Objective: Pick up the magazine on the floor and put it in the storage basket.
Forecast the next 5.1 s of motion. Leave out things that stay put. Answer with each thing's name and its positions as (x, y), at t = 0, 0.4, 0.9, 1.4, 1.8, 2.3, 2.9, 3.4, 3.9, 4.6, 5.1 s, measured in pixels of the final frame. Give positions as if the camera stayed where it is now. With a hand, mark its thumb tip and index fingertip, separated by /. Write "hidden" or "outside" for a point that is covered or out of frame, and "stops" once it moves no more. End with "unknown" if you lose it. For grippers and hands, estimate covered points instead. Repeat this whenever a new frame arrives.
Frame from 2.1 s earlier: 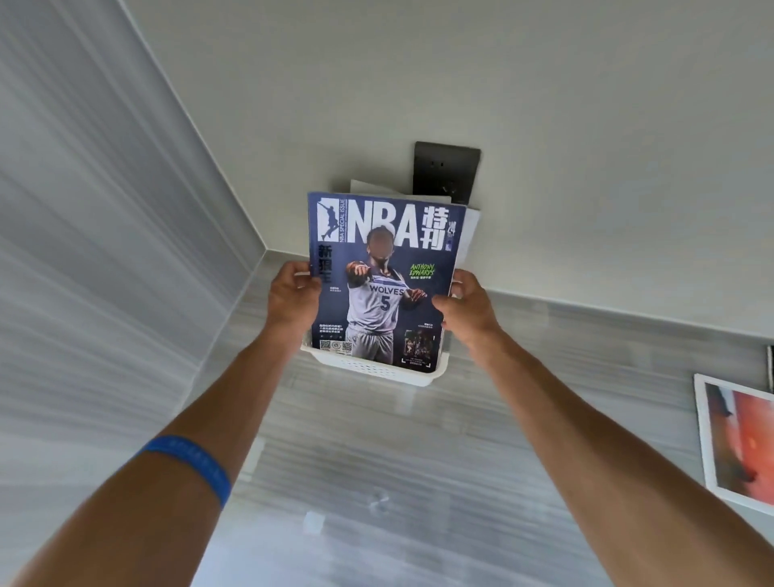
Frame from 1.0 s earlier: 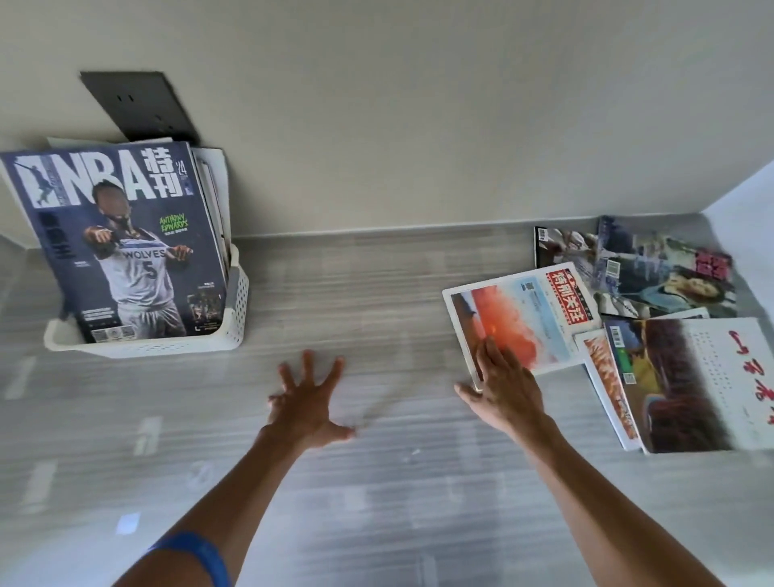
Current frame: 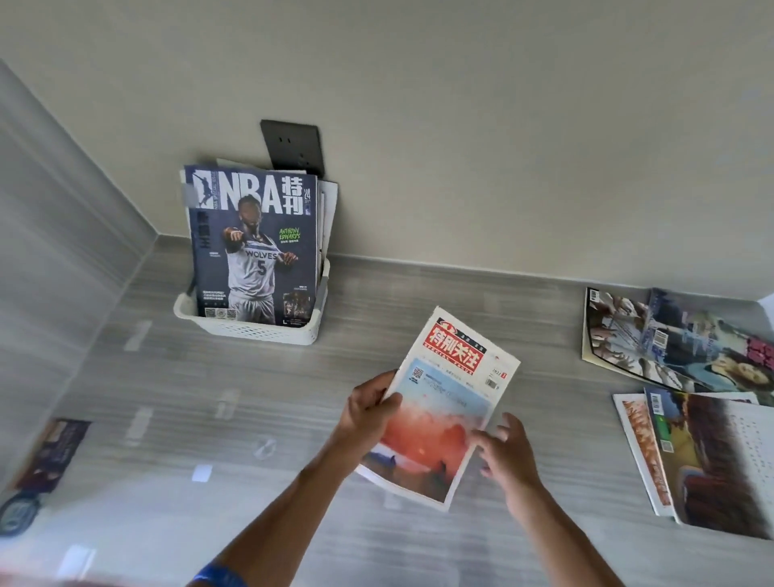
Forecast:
white magazine with red clouds and blue sky: (440, 408) (312, 309) (254, 267) (261, 261) (261, 261) (261, 261) (261, 261) (261, 261) hidden hidden hidden
white magazine with red calligraphy and forest photo: (723, 462) (723, 462) (723, 462) (723, 462) (723, 462) (653, 440) (442, 433) (369, 354) (249, 250) (258, 250) (258, 250)
white magazine with pink wheat field cover: (642, 450) (642, 450) (642, 450) (642, 450) (642, 450) (642, 450) (642, 450) (642, 450) (642, 450) (642, 450) (713, 448)
left hand: (392, 395)/(410, 375) (243, 310)/(245, 288) (182, 253)/(178, 243) (369, 349)/(368, 305) (476, 458)/(471, 386) (474, 462)/(472, 393) (405, 396)/(407, 384) (287, 343)/(297, 329) (164, 243)/(165, 232) (389, 374)/(393, 319) (461, 498)/(479, 415)
right hand: (459, 427)/(477, 412) (339, 313)/(330, 309) (278, 267)/(270, 255) (404, 360)/(412, 347) (601, 468)/(639, 440) (546, 490)/(588, 459) (451, 526)/(439, 499) (403, 367)/(396, 359) (285, 249)/(274, 236) (431, 385)/(443, 366) (594, 467)/(652, 452)

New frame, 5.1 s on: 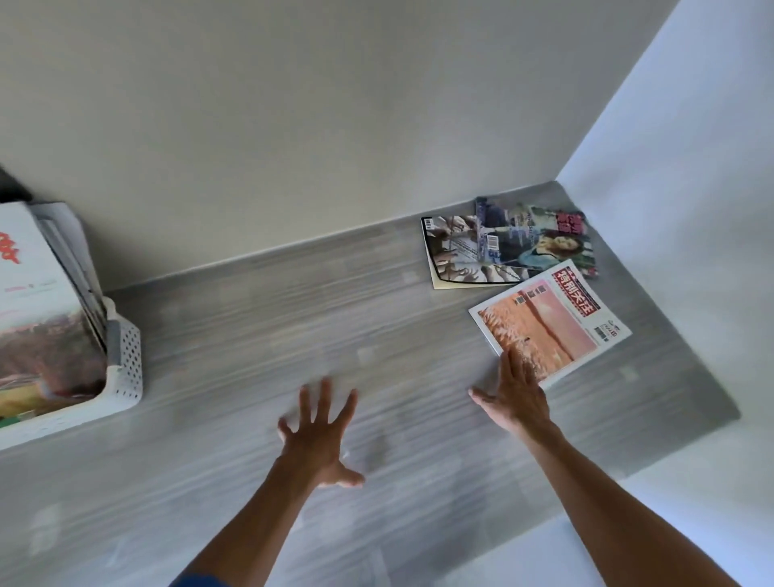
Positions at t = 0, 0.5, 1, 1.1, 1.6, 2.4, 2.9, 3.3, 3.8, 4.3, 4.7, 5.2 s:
white magazine with pink wheat field cover: (550, 323) (550, 323) (434, 372) (394, 397) (326, 427) outside (0, 334) outside stops
black-bordered magazine with girl and reaching hands: (460, 252) (460, 252) (460, 252) (460, 252) (460, 252) (460, 252) (460, 252) (460, 252) (460, 252) (455, 260) (390, 341) (344, 406)
left hand: (361, 481)/(355, 390) (339, 460)/(354, 390) (331, 397)/(327, 375) (335, 400)/(321, 378) (271, 404)/(284, 395) outside outside (242, 399)/(235, 355) (347, 423)/(314, 347) (345, 423)/(314, 347) (292, 386)/(272, 358) (289, 425)/(290, 431)
right hand: (469, 385)/(510, 347) (478, 377)/(515, 341) (388, 468)/(426, 407) (352, 516)/(385, 449) (338, 464)/(350, 423) outside (75, 362)/(104, 328) (293, 366)/(302, 349) (434, 329)/(439, 294) (406, 313)/(428, 286) (359, 461)/(365, 406) (348, 515)/(342, 486)

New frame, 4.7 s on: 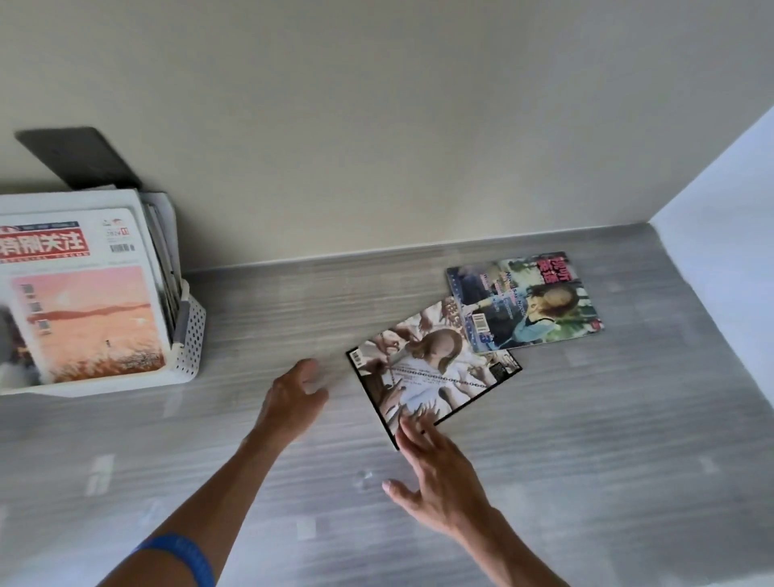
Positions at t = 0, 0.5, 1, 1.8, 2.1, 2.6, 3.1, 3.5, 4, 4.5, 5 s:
black-bordered magazine with girl and reaching hands: (432, 368) (375, 425) (267, 388) (70, 300) (71, 296) (71, 296) (71, 296) (71, 296) (71, 296) (71, 296) hidden
magazine with pink title and woman in blue: (524, 303) (524, 303) (524, 303) (524, 303) (524, 303) (443, 329) (316, 432) (273, 411) (27, 362) (58, 281) (78, 296)
left hand: (328, 395)/(314, 363) (318, 434)/(317, 440) (156, 442)/(170, 426) outside (171, 400)/(158, 351) (289, 420)/(285, 371) (273, 428)/(264, 398) (215, 430)/(225, 430) outside (6, 315)/(11, 318) (36, 302)/(25, 278)
right hand: (379, 489)/(395, 431) (358, 543)/(357, 509) (283, 410)/(296, 401) (117, 350)/(146, 322) (312, 383)/(331, 353) (375, 420)/(403, 368) (328, 547)/(329, 483) (321, 453)/(330, 411) (132, 360)/(112, 357) (131, 297)/(120, 296) (96, 297)/(161, 267)

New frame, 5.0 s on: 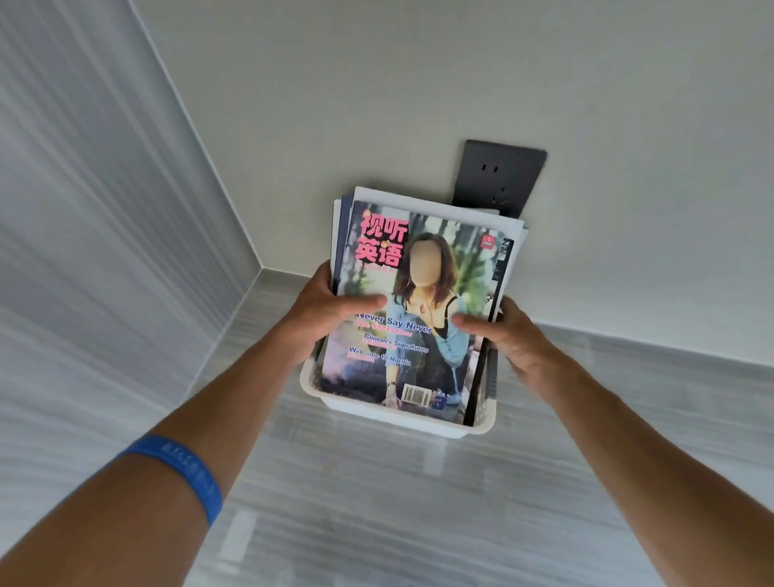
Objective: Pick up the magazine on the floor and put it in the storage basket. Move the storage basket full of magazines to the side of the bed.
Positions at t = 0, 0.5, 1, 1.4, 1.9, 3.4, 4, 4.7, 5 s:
white magazine with red calligraphy and forest photo: (435, 205) (436, 219) (431, 250) (387, 338) (411, 366) outside outside outside outside
magazine with pink title and woman in blue: (411, 312) (414, 325) (404, 362) (402, 396) (406, 402) outside outside outside outside
white perforated storage basket: (398, 409) (398, 409) (386, 470) (384, 459) (392, 457) outside outside outside outside
left hand: (390, 310)/(356, 276) (382, 329)/(354, 283) (375, 363)/(354, 316) (347, 407)/(335, 349) (356, 431)/(338, 374) outside outside outside outside
right hand: (448, 323)/(471, 300) (453, 344)/(469, 310) (451, 380)/(460, 335) (447, 410)/(460, 346) (431, 440)/(444, 399) (91, 531)/(54, 504) (35, 536)/outside (38, 541)/outside (29, 529)/outside

